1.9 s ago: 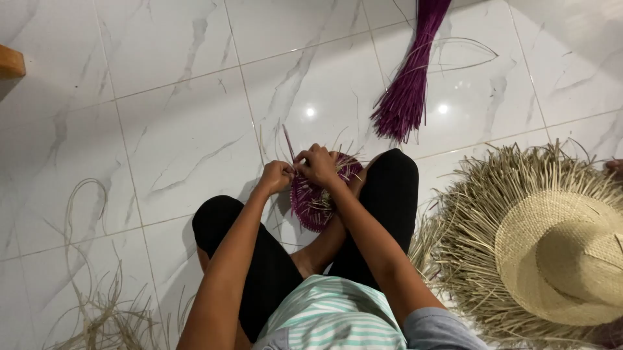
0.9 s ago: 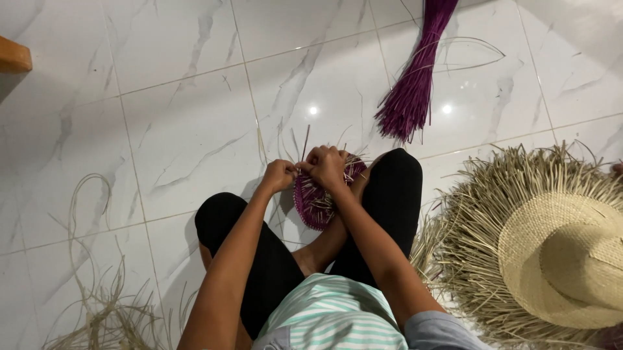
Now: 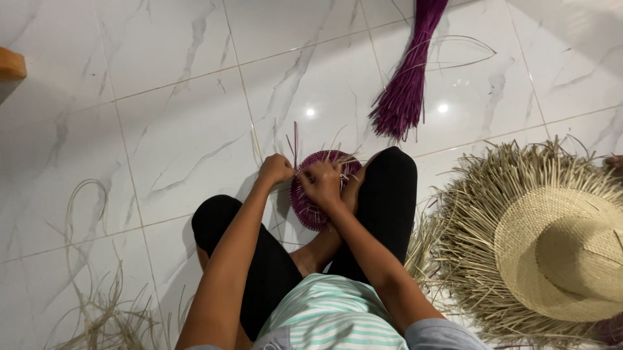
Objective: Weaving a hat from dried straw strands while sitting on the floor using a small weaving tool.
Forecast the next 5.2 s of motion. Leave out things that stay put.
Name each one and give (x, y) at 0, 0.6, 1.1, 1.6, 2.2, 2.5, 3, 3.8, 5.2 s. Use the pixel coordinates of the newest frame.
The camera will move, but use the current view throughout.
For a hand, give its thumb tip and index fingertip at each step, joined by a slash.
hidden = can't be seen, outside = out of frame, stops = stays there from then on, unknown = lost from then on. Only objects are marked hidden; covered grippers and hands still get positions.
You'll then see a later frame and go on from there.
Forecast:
right hand: (300, 175)/(304, 176) (306, 175)/(307, 175) (310, 172)/(314, 172) (300, 164)/(306, 168) (299, 170)/(305, 175) (311, 169)/(317, 170) (307, 185)/(306, 176) (302, 180)/(302, 180) (308, 174)/(307, 172)

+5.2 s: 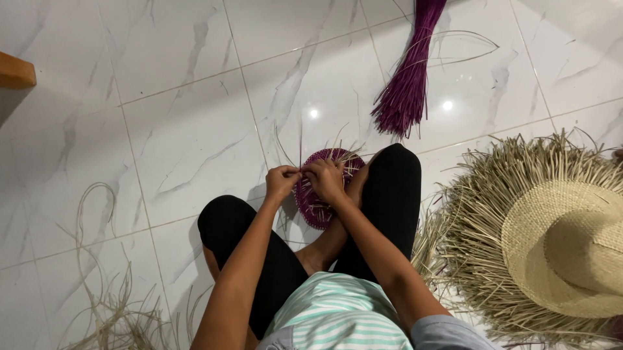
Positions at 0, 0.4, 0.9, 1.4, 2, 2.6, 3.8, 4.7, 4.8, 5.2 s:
right hand: (307, 175)/(306, 173) (305, 173)/(304, 170) (277, 177)/(274, 176) (301, 180)/(303, 174) (305, 163)/(306, 163) (293, 181)/(294, 177) (309, 156)/(309, 152) (303, 164)/(308, 161) (306, 175)/(309, 171) (298, 167)/(306, 170)

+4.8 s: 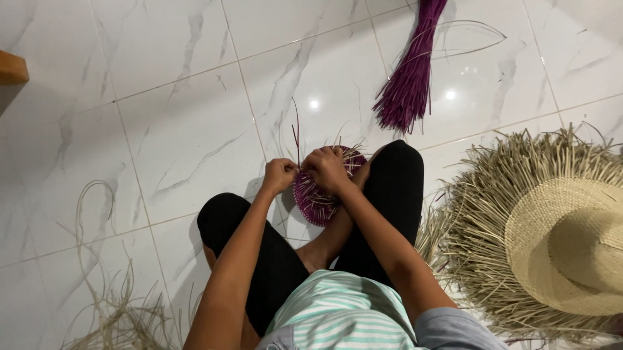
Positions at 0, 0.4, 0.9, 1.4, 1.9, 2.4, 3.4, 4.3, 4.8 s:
right hand: (307, 171)/(310, 167) (298, 163)/(307, 165) (301, 166)/(306, 167) (304, 170)/(308, 172) (317, 165)/(314, 159) (330, 126)/(334, 122) (304, 177)/(306, 169) (306, 161)/(308, 163) (302, 163)/(303, 160)

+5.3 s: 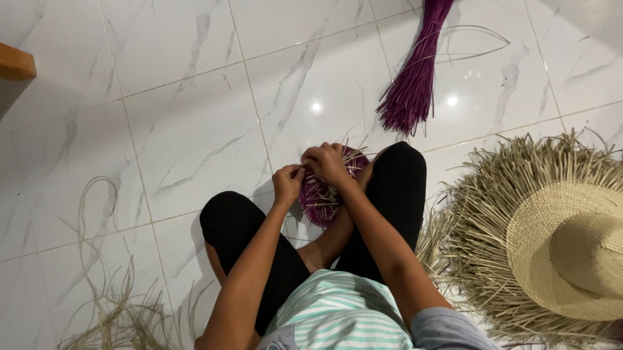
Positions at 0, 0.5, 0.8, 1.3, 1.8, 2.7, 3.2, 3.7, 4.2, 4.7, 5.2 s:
small purple woven straw hat: (333, 186) (333, 185) (331, 183) (334, 166) (318, 146) (347, 125) (363, 153) (340, 161) (341, 169) (344, 178) (348, 179)
left hand: (302, 171)/(303, 169) (303, 172)/(302, 173) (302, 175)/(308, 173) (301, 158)/(306, 158) (284, 172)/(289, 167) (336, 198)/(327, 160) (341, 228)/(334, 216) (341, 217)/(343, 215) (346, 215)/(348, 211) (330, 225)/(320, 206) (314, 199)/(314, 196)
right hand: (304, 162)/(304, 162) (287, 168)/(291, 165) (282, 173)/(284, 170) (392, 172)/(392, 159) (386, 152)/(395, 134) (408, 94)/(414, 65) (397, 113)/(389, 89) (420, 148)/(423, 151) (353, 235)/(352, 221) (329, 233)/(316, 220) (320, 187)/(310, 185)

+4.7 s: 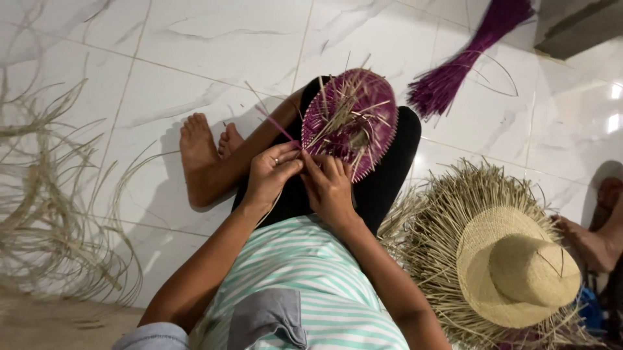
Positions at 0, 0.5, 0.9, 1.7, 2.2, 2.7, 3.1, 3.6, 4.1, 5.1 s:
small purple woven straw hat: (349, 126) (345, 131) (333, 152) (334, 165) (335, 166) (334, 166) (338, 158) (347, 117) (340, 105) (335, 105)
left hand: (302, 165)/(300, 143) (296, 133)/(295, 131) (282, 122)/(281, 120) (296, 126)/(295, 126) (295, 130)/(296, 129) (292, 130)/(292, 131) (285, 132)/(285, 135) (307, 140)/(305, 144) (311, 145)/(308, 151) (310, 150)/(312, 155)
right hand: (304, 171)/(302, 150) (318, 123)/(310, 113) (343, 107)/(357, 88) (298, 102)/(310, 108) (290, 111)/(301, 108) (289, 113)/(301, 115) (300, 102)/(307, 93) (376, 150)/(392, 131) (372, 128)/(390, 101) (317, 170)/(308, 165)

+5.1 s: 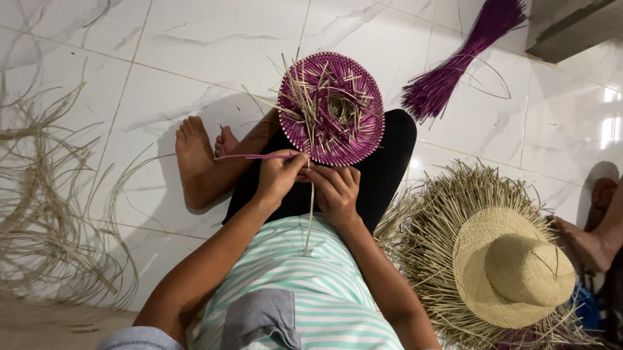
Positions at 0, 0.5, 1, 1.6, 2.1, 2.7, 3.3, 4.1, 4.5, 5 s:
small purple woven straw hat: (331, 110) (331, 109) (331, 112) (334, 114) (331, 121) (333, 122) stops
left hand: (306, 155)/(307, 159) (308, 156)/(309, 156) (309, 158)/(310, 157) (305, 160)/(304, 159) (302, 166)/(302, 166) (302, 168)/(303, 167) (303, 167)/(304, 166) (303, 166)/(303, 172) stops
right hand: (314, 176)/(304, 170) (315, 177)/(301, 177) (314, 180)/(303, 182) (352, 169)/(348, 166) (319, 183)/(317, 184) (363, 160)/(359, 158) (317, 177)/(312, 181) stops

